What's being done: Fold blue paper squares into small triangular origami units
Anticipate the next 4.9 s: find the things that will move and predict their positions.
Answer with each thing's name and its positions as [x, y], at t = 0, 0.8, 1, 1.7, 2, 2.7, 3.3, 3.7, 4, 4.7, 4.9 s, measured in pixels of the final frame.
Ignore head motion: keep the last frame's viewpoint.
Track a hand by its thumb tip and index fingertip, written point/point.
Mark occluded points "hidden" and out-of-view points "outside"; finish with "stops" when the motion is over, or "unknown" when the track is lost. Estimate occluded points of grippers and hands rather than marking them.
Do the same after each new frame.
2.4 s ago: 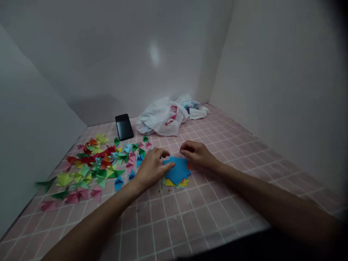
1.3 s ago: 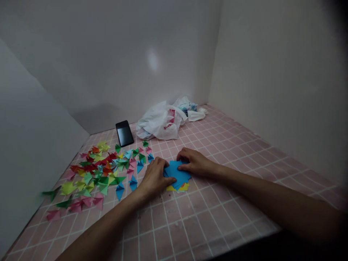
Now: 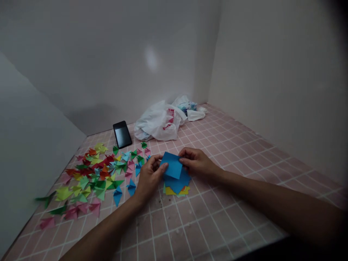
left hand: [168, 163]/[166, 159] [167, 162]/[165, 159] [169, 166]/[167, 166] [171, 167]/[167, 165] [171, 166]/[168, 166] [165, 165]/[165, 165] [167, 165]/[165, 161] [168, 165]/[164, 164] [166, 166]/[165, 165] [172, 171]/[169, 159] [170, 168]/[169, 164]
right hand: [178, 160]/[180, 161] [177, 163]/[179, 161] [176, 167]/[178, 165] [176, 169]/[180, 166] [178, 165]/[181, 163] [182, 168]/[178, 166] [178, 164]/[178, 159] [178, 164]/[179, 160] [180, 164]/[178, 162] [179, 164]/[179, 159] [177, 167]/[176, 161]

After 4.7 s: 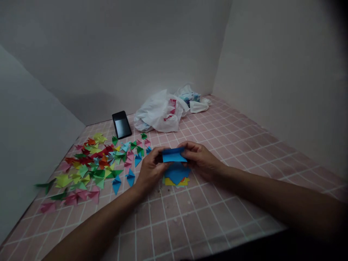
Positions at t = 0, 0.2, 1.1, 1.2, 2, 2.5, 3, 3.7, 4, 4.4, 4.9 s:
left hand: [171, 163]/[169, 151] [170, 160]/[168, 156] [167, 156]/[166, 162] [167, 156]/[166, 161] [168, 157]/[162, 162] [168, 157]/[162, 162] [168, 157]/[160, 160] [169, 156]/[161, 145] [168, 158]/[166, 150] [170, 159]/[167, 159] [172, 159]/[169, 161]
right hand: [179, 156]/[179, 151] [177, 159]/[176, 153] [178, 158]/[181, 159] [178, 157]/[182, 158] [178, 157]/[186, 159] [179, 156]/[186, 159] [179, 156]/[187, 159] [178, 157]/[178, 151] [179, 156]/[180, 154] [178, 158]/[179, 158] [175, 162]/[177, 163]

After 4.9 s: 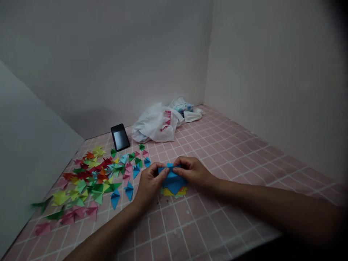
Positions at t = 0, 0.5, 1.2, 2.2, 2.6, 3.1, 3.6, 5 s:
left hand: [168, 169]/[167, 171] [169, 170]/[167, 174] [172, 171]/[169, 175] [173, 171]/[170, 177] [173, 172]/[170, 175] [171, 169]/[164, 179] [163, 162]/[157, 175] [171, 170]/[165, 173]
right hand: [172, 171]/[174, 172] [174, 170]/[177, 172] [171, 174]/[178, 176] [172, 171]/[179, 173] [171, 170]/[177, 172] [174, 163]/[180, 171] [174, 160]/[183, 169] [173, 164]/[179, 164]

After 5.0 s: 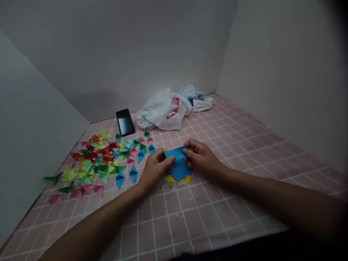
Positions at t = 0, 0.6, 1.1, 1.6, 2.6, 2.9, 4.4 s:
blue paper square: [176, 155] [177, 159] [179, 159] [180, 161] [182, 161] [182, 160] [177, 158]
left hand: [177, 157]/[170, 160] [173, 154]/[171, 162] [175, 153]/[175, 163] [177, 154]/[179, 162] [178, 155]/[183, 160] [177, 155]/[184, 160] [178, 158]/[169, 165]
right hand: [180, 151]/[185, 153] [177, 154]/[184, 157] [181, 149]/[183, 152] [181, 150]/[182, 152] [182, 149]/[180, 146] [182, 148]/[180, 146] [179, 157]/[184, 162]

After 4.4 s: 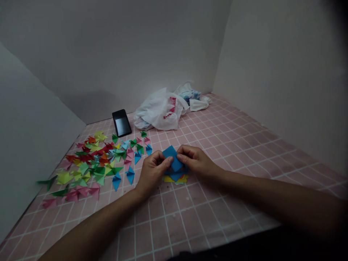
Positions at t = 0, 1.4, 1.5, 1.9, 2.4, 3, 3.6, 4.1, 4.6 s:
left hand: [174, 157]/[166, 165] [175, 159]/[172, 163] [175, 158]/[173, 164] [173, 159]/[174, 163] [172, 158]/[169, 157] [171, 158]/[168, 155] [172, 159]/[170, 155] [169, 159]/[169, 158] [168, 158]/[169, 158]
right hand: [175, 157]/[180, 162] [177, 158]/[176, 155] [178, 158]/[175, 155] [182, 159]/[179, 158] [179, 159]/[177, 156] [181, 159]/[179, 159] [179, 159]/[178, 153] [180, 159]/[179, 158] [180, 159]/[178, 154]

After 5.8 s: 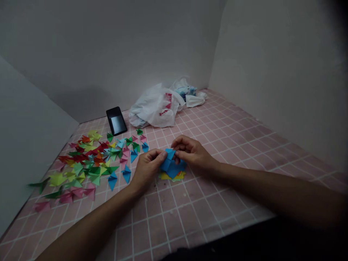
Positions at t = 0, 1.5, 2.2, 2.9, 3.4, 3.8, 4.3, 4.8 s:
left hand: [169, 153]/[168, 160] [167, 151]/[168, 160] [164, 150]/[167, 154] [169, 157]/[165, 159] [170, 158]/[165, 156] [167, 158]/[164, 155] [169, 158]/[166, 156] [167, 158]/[161, 154]
right hand: [175, 156]/[173, 149] [172, 153]/[176, 158] [171, 154]/[177, 157] [170, 155]/[175, 155] [172, 158]/[173, 153] [176, 158]/[172, 158] [172, 158]/[170, 154] [175, 160]/[173, 161]

